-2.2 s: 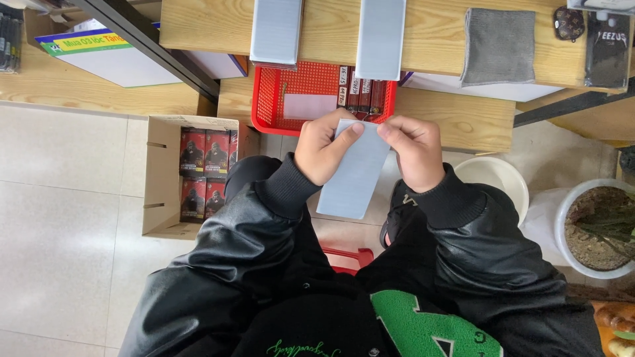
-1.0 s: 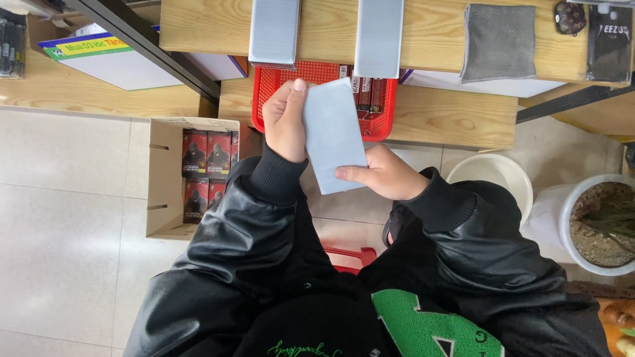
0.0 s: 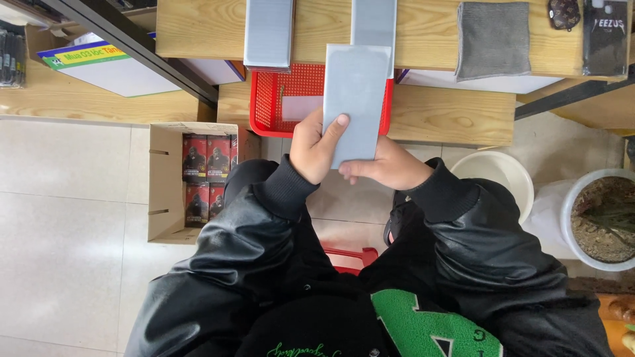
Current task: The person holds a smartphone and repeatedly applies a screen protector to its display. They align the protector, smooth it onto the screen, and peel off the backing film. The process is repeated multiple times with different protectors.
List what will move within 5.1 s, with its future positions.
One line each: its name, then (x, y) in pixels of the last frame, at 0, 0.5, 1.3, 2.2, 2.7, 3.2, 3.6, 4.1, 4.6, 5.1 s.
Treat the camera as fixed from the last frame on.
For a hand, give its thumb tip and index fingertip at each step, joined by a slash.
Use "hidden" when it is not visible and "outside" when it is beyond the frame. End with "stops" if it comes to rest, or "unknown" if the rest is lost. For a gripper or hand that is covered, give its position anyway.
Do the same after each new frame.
screen protector in white sleeve: (355, 105) (380, 135) (268, 7) (271, 19) (272, 18) (271, 19) (271, 18) (271, 19) (270, 18) (269, 8)
white protector sleeve: (373, 26) (373, 26) (373, 26) (373, 26) (371, 28) (373, 31) (374, 31) (376, 32) (383, 31) (340, 59)
left hand: (346, 109)/(347, 125) (372, 136)/(363, 140) (268, 2)/(254, 5) (288, 20)/outside (297, 30)/(256, 4) (295, 31)/(259, 4) (296, 29)/(257, 1) (295, 40)/(263, 7) (298, 32)/outside (321, 36)/(360, 36)
right hand: (339, 168)/(341, 169) (411, 87)/(394, 106) (400, 60)/(399, 80) (374, 67)/(395, 76) (377, 67)/(386, 80) (380, 69)/(384, 75) (385, 68)/(387, 74) (388, 67)/(392, 73) (398, 65)/(402, 73) (371, 117)/(370, 118)

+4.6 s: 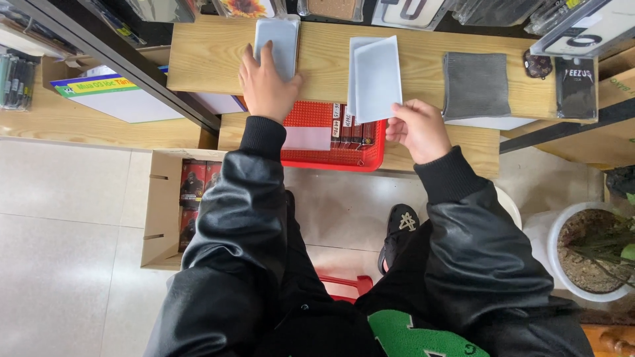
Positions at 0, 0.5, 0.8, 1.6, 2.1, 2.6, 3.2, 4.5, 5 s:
white protector sleeve: (378, 80) (340, 108) (350, 118) (360, 148) (356, 145) (354, 151) (380, 202) (373, 209) (363, 197)
black glass screen protector: hidden hidden hidden (365, 99) (357, 126) (352, 123) (390, 175) (384, 173) (370, 193)
left hand: (300, 75)/(270, 44) (323, 86)/(357, 83) (312, 91)/(379, 105) (334, 116)/(389, 130) (336, 114)/(383, 124) (342, 122)/(378, 122) (381, 179)/(409, 182) (360, 161)/(408, 176) (349, 154)/(396, 165)
right hand: (391, 107)/(395, 115) (367, 154)/(366, 155) (352, 175)/(348, 179) (348, 192)/(354, 199) (346, 185)/(347, 188) (354, 184)/(341, 176) (423, 159)/(381, 113) (431, 121)/(394, 108) (410, 138)/(377, 117)

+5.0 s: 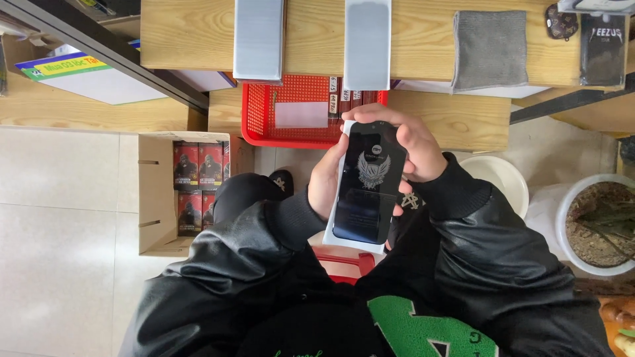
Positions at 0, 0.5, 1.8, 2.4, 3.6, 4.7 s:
white protector sleeve: (361, 188) (354, 175) (327, 151) (319, 147) (319, 147) (325, 152)
black glass screen protector: (369, 182) (360, 169) (333, 147) (324, 143) (323, 144) (328, 149)
left hand: (345, 138)/(398, 150) (333, 127)/(388, 128) (297, 104)/(352, 101) (289, 99)/(343, 92) (290, 99)/(343, 95) (293, 107)/(348, 104)
right hand: (415, 120)/(376, 94) (398, 150)/(385, 91) (351, 208)/(324, 160) (361, 198)/(336, 146) (340, 229)/(307, 190) (334, 223)/(304, 182)

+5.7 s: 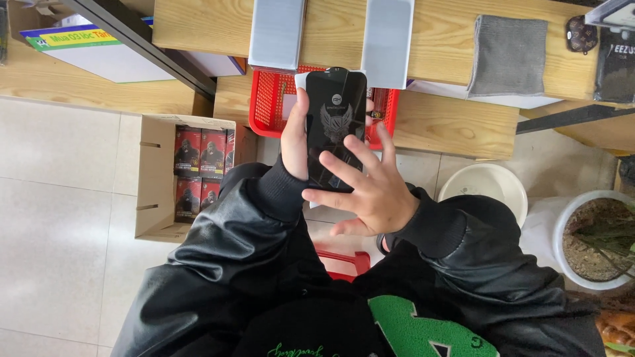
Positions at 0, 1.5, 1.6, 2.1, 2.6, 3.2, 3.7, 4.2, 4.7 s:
white protector sleeve: (330, 140) (333, 141) (337, 142) (346, 160) (352, 169) (347, 162) (351, 158) (347, 152) (323, 123)
black glass screen protector: (335, 130) (337, 130) (342, 134) (356, 156) (366, 169) (359, 159) (360, 156) (355, 151) (325, 122)
left hand: (298, 90)/(358, 89) (300, 90)/(360, 90) (307, 91)/(366, 91) (338, 111)/(374, 117) (358, 131)/(384, 121) (339, 119)/(385, 122) (333, 106)/(375, 116) (324, 100)/(365, 105) (285, 79)/(348, 77)
right hand: (335, 236)/(304, 195) (335, 232)/(303, 193) (339, 228)/(306, 189) (360, 204)/(328, 154) (384, 177)/(372, 116) (397, 160)/(389, 95) (398, 161)/(401, 87) (390, 175)/(388, 98) (371, 204)/(354, 133)

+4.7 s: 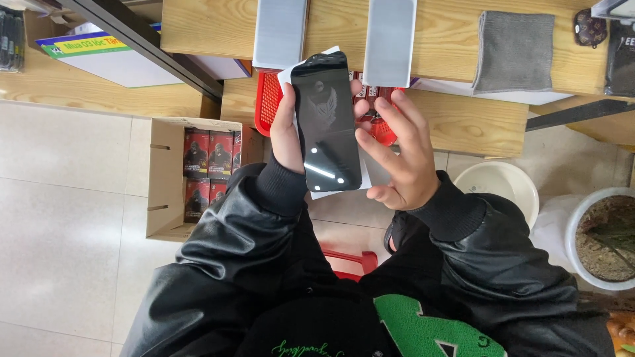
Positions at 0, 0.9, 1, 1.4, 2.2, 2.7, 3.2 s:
white protector sleeve: (324, 123) (309, 117) (311, 119) (312, 123) (314, 123) (314, 128) (345, 149)
black glass screen protector: (326, 122) (309, 110) (314, 113) (313, 115) (317, 115) (331, 120) (369, 151)
left hand: (286, 80)/(348, 77) (259, 78)/(286, 53) (261, 79)/(287, 50) (261, 80)/(290, 51) (263, 80)/(290, 55) (299, 85)/(308, 56) (356, 138)/(371, 85)
right hand: (372, 202)/(355, 132) (361, 222)/(335, 171) (358, 226)/(330, 177) (369, 214)/(343, 165) (367, 218)/(344, 166) (364, 227)/(336, 180) (389, 192)/(360, 143)

